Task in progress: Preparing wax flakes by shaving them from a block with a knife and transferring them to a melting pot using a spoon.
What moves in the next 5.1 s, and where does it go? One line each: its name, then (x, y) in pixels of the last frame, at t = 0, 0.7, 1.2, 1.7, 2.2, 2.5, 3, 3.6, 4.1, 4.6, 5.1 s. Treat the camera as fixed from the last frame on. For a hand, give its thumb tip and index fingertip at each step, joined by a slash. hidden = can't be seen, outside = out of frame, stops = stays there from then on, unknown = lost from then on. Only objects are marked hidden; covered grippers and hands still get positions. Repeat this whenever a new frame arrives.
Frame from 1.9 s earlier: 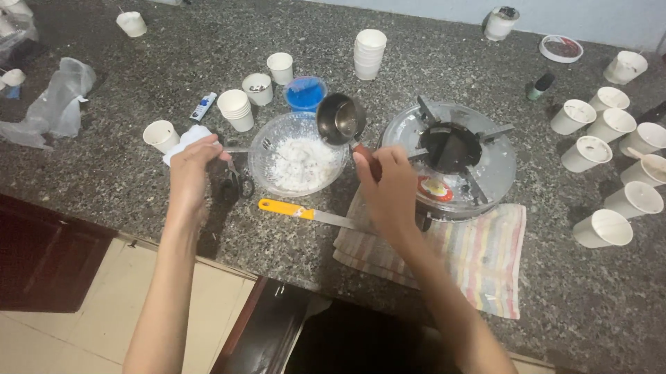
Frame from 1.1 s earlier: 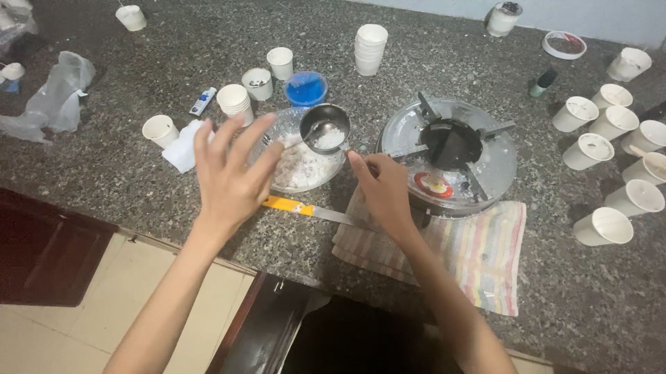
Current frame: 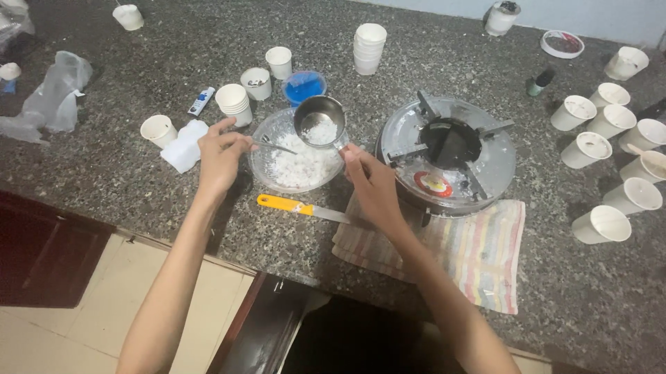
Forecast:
small metal melting pot with wooden handle: (321, 122) (319, 128) (317, 131) (333, 114) (328, 115) (332, 113) (331, 125) (322, 131) (325, 122) (326, 121) (333, 117)
metal spoon: (271, 144) (254, 123) (281, 132) (248, 133) (275, 142) (275, 140) (262, 125) (286, 123) (250, 151) (276, 154) (253, 140)
left hand: (246, 140)/(254, 143) (206, 116)/(220, 123) (261, 129)/(257, 134) (220, 129)/(220, 134) (247, 128)/(253, 135) (249, 133)/(256, 136) (223, 116)/(229, 118) (262, 118)/(260, 127) (217, 141)/(217, 150) (249, 147)/(257, 153) (220, 131)/(231, 137)
right hand: (345, 153)/(343, 177) (340, 161)/(355, 169) (342, 157)/(345, 179) (356, 148)/(349, 171) (353, 146)/(347, 171) (350, 151)/(353, 166) (346, 163)/(361, 169) (350, 156)/(345, 181) (351, 151)/(347, 173) (351, 152)/(350, 173) (352, 153)/(360, 166)

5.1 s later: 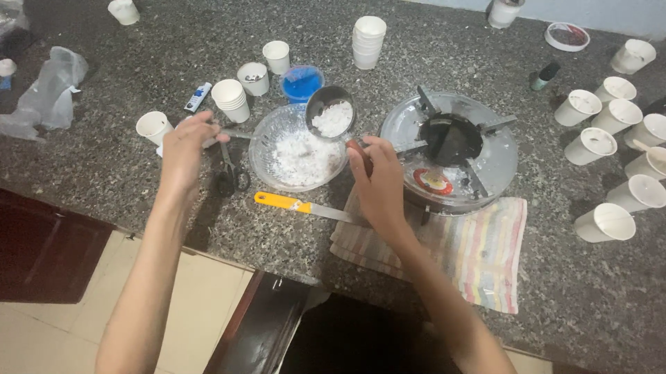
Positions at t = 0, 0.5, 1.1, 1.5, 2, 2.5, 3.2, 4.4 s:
small metal melting pot with wooden handle: (331, 113) (315, 124) (317, 124) (317, 124) (317, 123) (321, 121) (328, 116) (334, 116)
metal spoon: (250, 137) (280, 107) (265, 130) (261, 131) (255, 124) (250, 144) (276, 148) (298, 134)
left hand: (215, 128)/(227, 135) (254, 97)/(257, 109) (225, 124)/(230, 134) (220, 124)/(231, 139) (200, 126)/(218, 135) (220, 136)/(220, 145) (246, 142)/(256, 145) (285, 131)/(285, 130)
right hand: (351, 151)/(359, 164) (342, 156)/(338, 170) (346, 155)/(342, 172) (346, 155)/(342, 172) (342, 155)/(349, 174) (344, 152)/(344, 165) (350, 148)/(353, 152) (358, 148)/(350, 173)

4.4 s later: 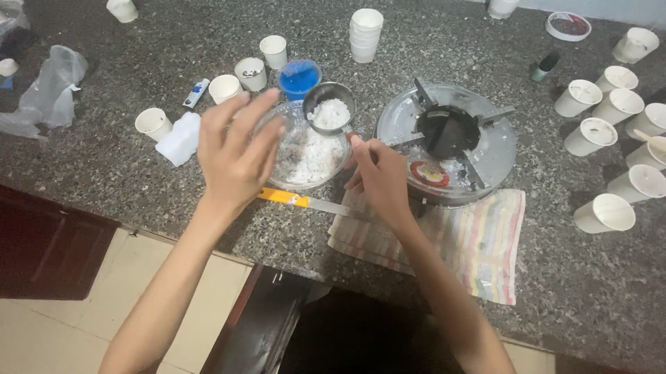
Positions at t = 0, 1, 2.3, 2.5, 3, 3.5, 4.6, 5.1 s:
small metal melting pot with wooden handle: (329, 108) (325, 107) (324, 115) (324, 115) (323, 113) (331, 109) (312, 129) (332, 108)
metal spoon: (293, 126) (287, 135) (289, 114) (239, 94) (280, 152) (287, 151) (289, 129) (288, 154)
left hand: (280, 123)/(280, 122) (261, 126)/(268, 132) (268, 112)/(269, 109) (189, 102)/(200, 106) (253, 149)/(257, 155) (261, 151)/(268, 155) (262, 134)/(263, 139) (255, 141)/(258, 156)
right hand: (354, 140)/(347, 165) (350, 142)/(349, 163) (348, 145)/(369, 175) (347, 145)/(368, 175) (347, 147)/(352, 169) (353, 141)/(357, 166) (333, 149)/(343, 170) (352, 139)/(356, 168)

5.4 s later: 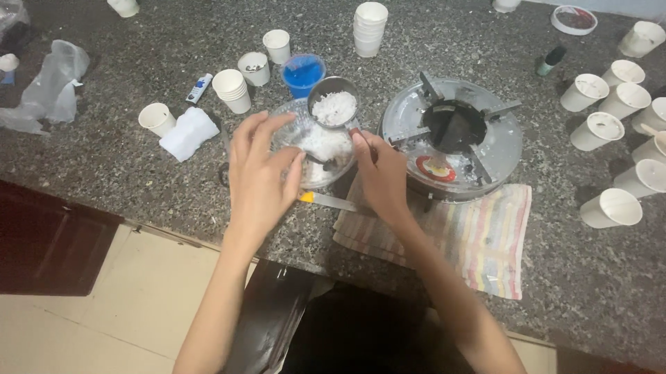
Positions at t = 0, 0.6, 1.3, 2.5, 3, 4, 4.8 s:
small metal melting pot with wooden handle: (333, 103) (326, 102) (318, 107) (319, 106) (315, 109) (319, 109) (331, 98)
metal spoon: (311, 158) (298, 148) (298, 146) (307, 157) (317, 145) (302, 145) (269, 147)
clear plastic bowl of wax flakes: (313, 143) (305, 138) (313, 124) (316, 127) (321, 124) (320, 129) (315, 133)
left hand: (300, 155)/(296, 159) (286, 148)/(286, 155) (273, 142)/(277, 150) (282, 158)/(285, 162) (304, 150)/(300, 152) (280, 141)/(279, 146) (247, 139)/(244, 147)
right hand: (355, 137)/(354, 163) (354, 137)/(355, 162) (348, 141)/(348, 162) (346, 139)/(344, 160) (344, 139)/(340, 160) (348, 139)/(346, 163) (357, 134)/(351, 155)

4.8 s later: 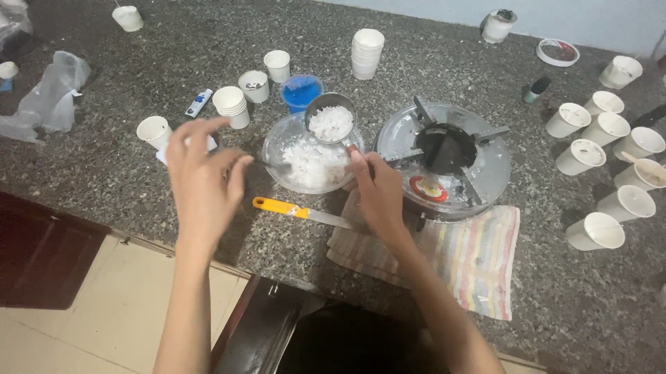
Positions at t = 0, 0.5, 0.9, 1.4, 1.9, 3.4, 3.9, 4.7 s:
small metal melting pot with wooden handle: (330, 118) (322, 126) (325, 124) (318, 129) (337, 125) (323, 135) (328, 131) (326, 127)
metal spoon: (267, 164) (297, 164) (260, 150) (289, 167) (268, 159) (298, 147) (292, 146) (296, 162)
left hand: (246, 155)/(243, 163) (279, 161)/(276, 168) (240, 150)/(237, 155) (267, 166)/(268, 171) (242, 155)/(246, 158) (274, 150)/(271, 159) (266, 148)/(268, 154) (276, 157)/(271, 160)
right hand: (354, 154)/(347, 173) (346, 157)/(343, 180) (348, 156)/(345, 177) (347, 158)/(344, 181) (350, 160)/(366, 174) (349, 160)/(352, 180) (351, 160)/(356, 181) (349, 158)/(348, 179)

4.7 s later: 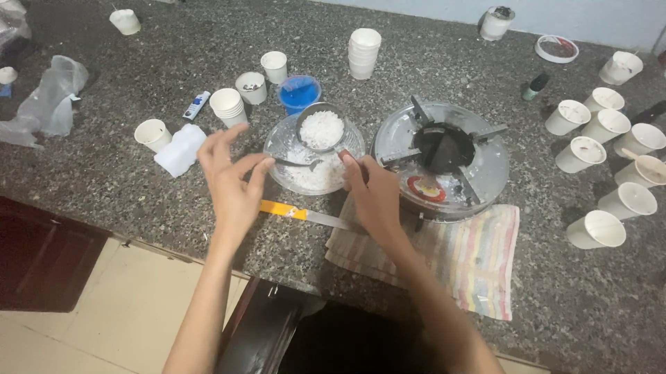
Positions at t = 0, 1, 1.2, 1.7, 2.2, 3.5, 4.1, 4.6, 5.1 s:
small metal melting pot with wooden handle: (322, 128) (331, 116) (333, 119) (309, 140) (333, 116) (338, 111) (324, 122) (316, 130) (321, 127)
metal spoon: (292, 163) (274, 166) (263, 161) (268, 142) (252, 133) (300, 177) (319, 174) (319, 172) (299, 182)
left hand: (272, 158)/(268, 162) (251, 163)/(256, 167) (237, 157)/(245, 158) (243, 147)/(248, 159) (216, 148)/(223, 153) (280, 167)/(280, 173) (306, 175)/(306, 177) (307, 172)/(303, 177) (284, 176)/(277, 182)
right hand: (345, 159)/(345, 180) (351, 155)/(355, 170) (350, 156)/(360, 169) (336, 165)/(340, 181) (353, 154)/(353, 174) (360, 150)/(359, 173) (346, 154)/(347, 174) (340, 159)/(339, 177) (345, 156)/(343, 177)

